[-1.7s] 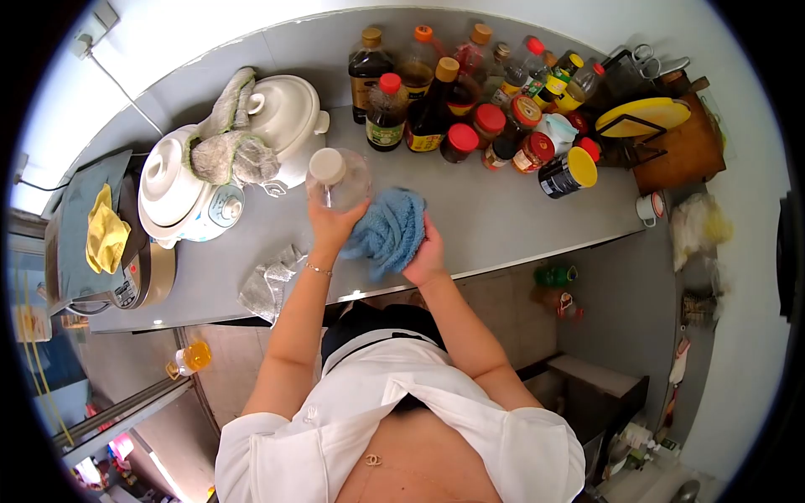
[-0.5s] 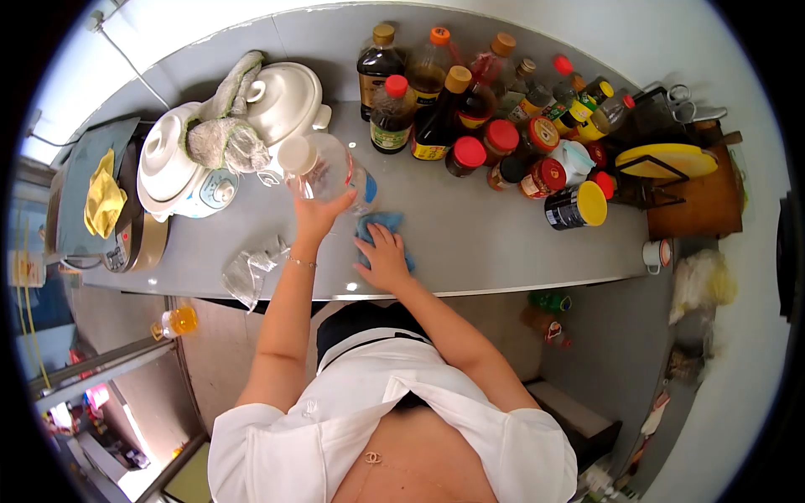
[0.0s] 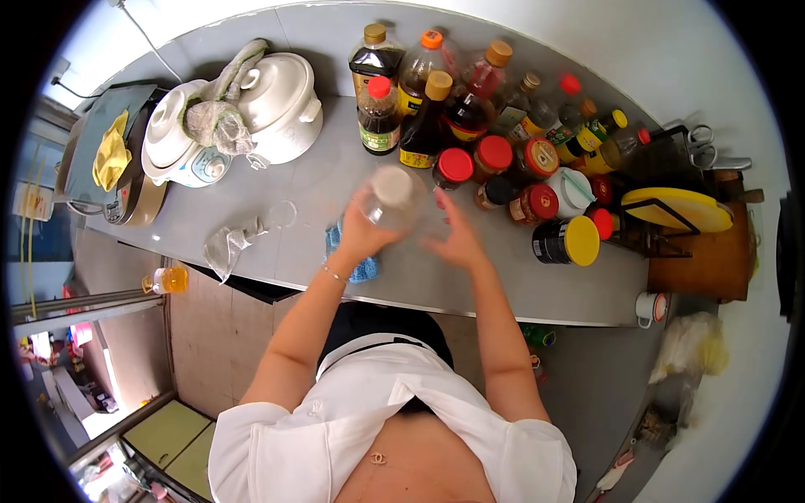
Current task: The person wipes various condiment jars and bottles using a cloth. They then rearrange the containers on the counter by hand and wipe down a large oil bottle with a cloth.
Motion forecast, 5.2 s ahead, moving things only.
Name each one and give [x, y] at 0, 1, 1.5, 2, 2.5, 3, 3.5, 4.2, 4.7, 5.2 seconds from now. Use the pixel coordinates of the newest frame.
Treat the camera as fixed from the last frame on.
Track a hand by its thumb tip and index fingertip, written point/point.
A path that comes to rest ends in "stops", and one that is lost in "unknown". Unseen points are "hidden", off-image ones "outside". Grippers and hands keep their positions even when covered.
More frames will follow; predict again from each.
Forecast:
clear plastic bottle with white cap: [389, 204] [391, 257] stops
dark sauce bottle with tan cap: [425, 127] [418, 141] [435, 202] [439, 218] [439, 225] stops
dark bottle with red cap: [379, 119] [379, 119] [380, 110] [380, 184] [387, 203] stops
small glass jar with red lid: [453, 169] [453, 169] [453, 169] [453, 169] [453, 169] [453, 169] [453, 169] [408, 160] [376, 151] [359, 136]
brown paste jar with red lid: [492, 157] [492, 157] [492, 157] [492, 157] [492, 157] [492, 157] [492, 157] [492, 157] [483, 155] [466, 160]
large jar with red and gold lid: [536, 160] [536, 160] [536, 160] [536, 160] [536, 160] [532, 153] [533, 151] [521, 145] stops
left hand: [407, 227]/[385, 179] [347, 195]/[315, 165] [394, 126]/[368, 95] [392, 205]/[380, 168] [394, 230]/[383, 182] [358, 207]/[357, 172] [350, 205]/[351, 188] [361, 182]/[358, 166] [383, 169]/[370, 131] [366, 150]/[352, 119]
right hand: [423, 234]/[435, 194] [416, 121]/[435, 115] [434, 183]/[452, 175] [443, 211]/[459, 198] [476, 224]/[481, 195] [527, 168]/[548, 142] [527, 161]/[548, 139] [425, 172]/[402, 144] [478, 156]/[489, 134] [464, 166]/[479, 149]

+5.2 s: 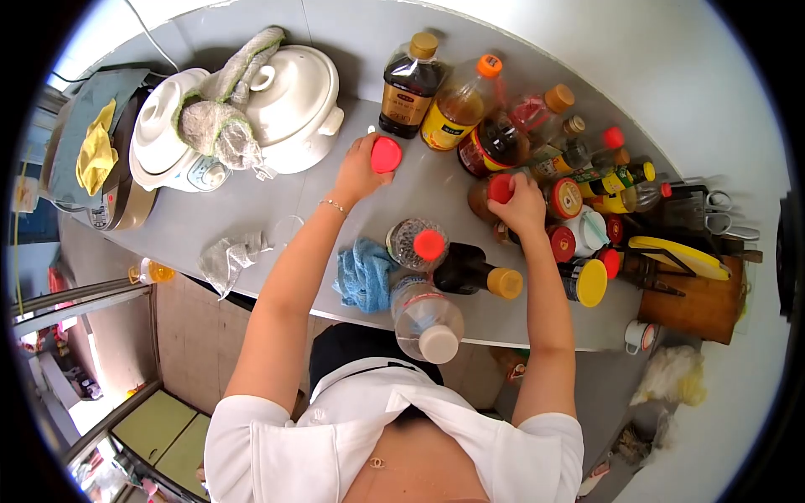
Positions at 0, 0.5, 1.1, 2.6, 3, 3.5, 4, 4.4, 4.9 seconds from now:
brown paste jar with red lid: [493, 192] [428, 163] stops
small spice jar with black lid: [504, 233] [510, 232] [517, 231] [466, 186] stops
large jar with red and gold lid: [561, 199] [561, 199] [561, 199] [539, 199] [511, 199] [504, 199] [522, 200] stops
chili sauce jar with dark red lid: [560, 244] [560, 244] [560, 244] [560, 244] [560, 244] [560, 244] [558, 250] [552, 247] [508, 253]
left hand: [389, 173]/[378, 135] [392, 173]/[380, 133] [415, 181]/[411, 129] [423, 194]/[419, 155] [421, 198]/[417, 160] [420, 197]/[418, 158] [415, 198]/[410, 157] [417, 200]/[410, 163] [415, 195]/[427, 202]
right hand: [494, 204]/[512, 188] [433, 178]/[443, 156] [521, 245]/[529, 219] [536, 209]/[562, 180] [507, 212]/[529, 176] [502, 215]/[525, 176] [555, 251]/[571, 215] [554, 264]/[563, 229] [508, 272]/[516, 235]

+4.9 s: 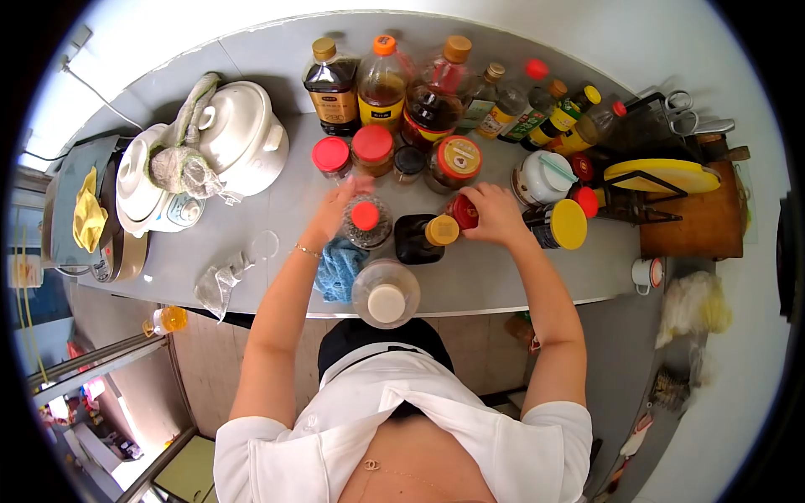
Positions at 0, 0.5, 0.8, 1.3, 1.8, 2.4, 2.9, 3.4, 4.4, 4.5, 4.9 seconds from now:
chili sauce jar with dark red lid: [462, 211] [445, 205] [444, 194] [429, 190] [416, 191] stops
white lidded jar: [543, 179] [543, 179] [543, 179] [543, 179] [544, 178] [508, 186] [493, 207] stops
teal sealing clip: [555, 171] [555, 171] [555, 171] [555, 171] [553, 167] [517, 176] [504, 200] stops
chili sauce jar with dark red lid: [580, 167] [580, 167] [580, 167] [580, 167] [580, 167] [580, 167] [580, 167] [580, 167] [554, 167] [543, 164] [513, 157]
left hand: [353, 180]/[371, 184] [372, 203]/[387, 212] [384, 205]/[397, 193] [416, 197]/[418, 178] [395, 192]/[389, 172] [356, 191]/[355, 180] [368, 188]/[369, 177] [365, 188]/[364, 178] [349, 203]/[346, 195] stops
right hand: [468, 231]/[465, 192] [454, 223]/[453, 183] [439, 207]/[460, 174] [452, 179]/[443, 186] [547, 173]/[574, 150] [513, 198]/[526, 159] [536, 206]/[564, 171] [549, 231]/[576, 195] [553, 166]/[576, 154] [540, 166]/[560, 150] [507, 167]/[527, 141]

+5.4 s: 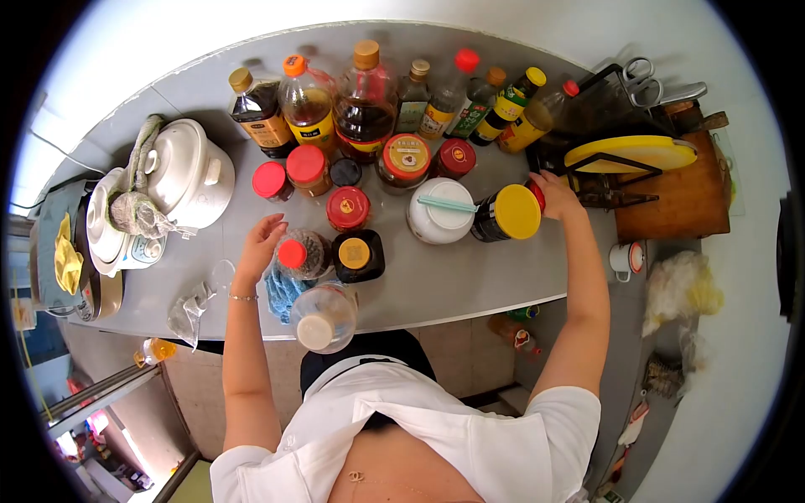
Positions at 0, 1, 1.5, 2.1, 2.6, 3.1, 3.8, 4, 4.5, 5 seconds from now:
white lidded jar: [440, 211] [434, 214] [471, 183] [513, 165] stops
teal sealing clip: [447, 204] [434, 201] [500, 154] [521, 150] [522, 163] [420, 246] [427, 252] stops
chili sauce jar with dark red lid: [454, 160] [454, 160] [454, 160] [454, 160] [454, 160] [454, 160] [434, 200] [427, 220] [436, 223] [436, 223]
labelled jar with bright red lid: [535, 196] [522, 273] stops
left hand: [282, 226]/[282, 216] [275, 237]/[278, 226] [272, 232]/[275, 221] [268, 240]/[272, 231] [270, 244]/[272, 234] [265, 243]/[268, 233] [263, 246]/[265, 236] stops
right hand: [535, 210]/[532, 175] [438, 224]/[450, 194] [494, 185]/[520, 153] [518, 163]/[534, 143] [518, 159]/[529, 155] [416, 253]/[427, 246] [435, 215]/[442, 177] [423, 235]/[436, 191] [386, 172]/[413, 120] [407, 167]/[431, 115]

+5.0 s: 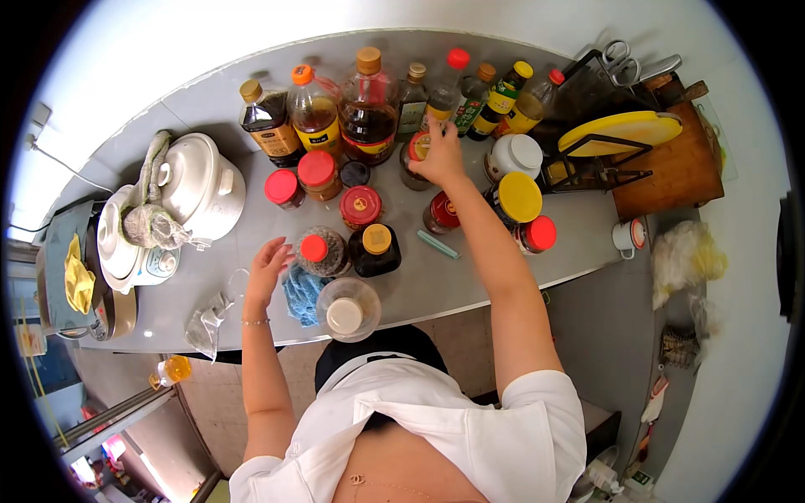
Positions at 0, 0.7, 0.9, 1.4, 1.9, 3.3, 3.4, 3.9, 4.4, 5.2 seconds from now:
large jar with red and gold lid: [419, 158] [408, 160] stops
white lidded jar: [514, 158] [514, 158] [508, 157] [463, 154] [462, 153] [462, 153] [462, 153] [459, 153] [476, 154] [479, 154]
black canister with yellow lid: [514, 200] [514, 200] [514, 200] [514, 200] [505, 188] [508, 150] [509, 151] [530, 153] stops
right hand: [413, 164]/[431, 113] [444, 143]/[462, 114] [506, 142]/[533, 129] [460, 146]/[486, 121] [516, 199]/[523, 154] [508, 155]/[525, 122] [507, 155]/[525, 123] [464, 161]/[474, 129] [481, 161]/[492, 130] [401, 172]/[410, 141]

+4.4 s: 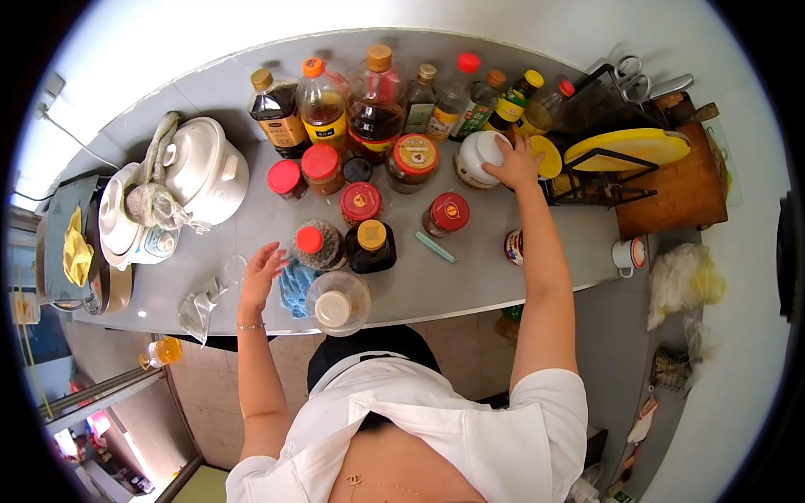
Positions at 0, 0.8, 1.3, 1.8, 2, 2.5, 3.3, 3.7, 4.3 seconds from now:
large jar with red and gold lid: [411, 161] [406, 161] [396, 167] [402, 169] stops
white lidded jar: [481, 160] [483, 160] [483, 160] [478, 160] [454, 164] stops
black canister with yellow lid: [541, 158] [541, 158] [541, 158] [541, 158] [541, 158] [528, 165] [493, 217] [487, 215] [487, 215]
left hand: [275, 253]/[279, 245] [269, 258]/[273, 250] [268, 258]/[272, 249] [268, 261]/[271, 252] [272, 259]/[276, 251] [274, 263]/[276, 256] [275, 344]/[281, 339] [408, 385]/[410, 377] [477, 389]/[473, 365]
right hand: [485, 167]/[498, 137] [403, 172]/[415, 141] [390, 177]/[403, 146] [473, 153]/[494, 132] [449, 160]/[470, 138] [521, 156]/[545, 143] [481, 237]/[512, 214] [454, 361]/[455, 361] [528, 365]/[520, 368]

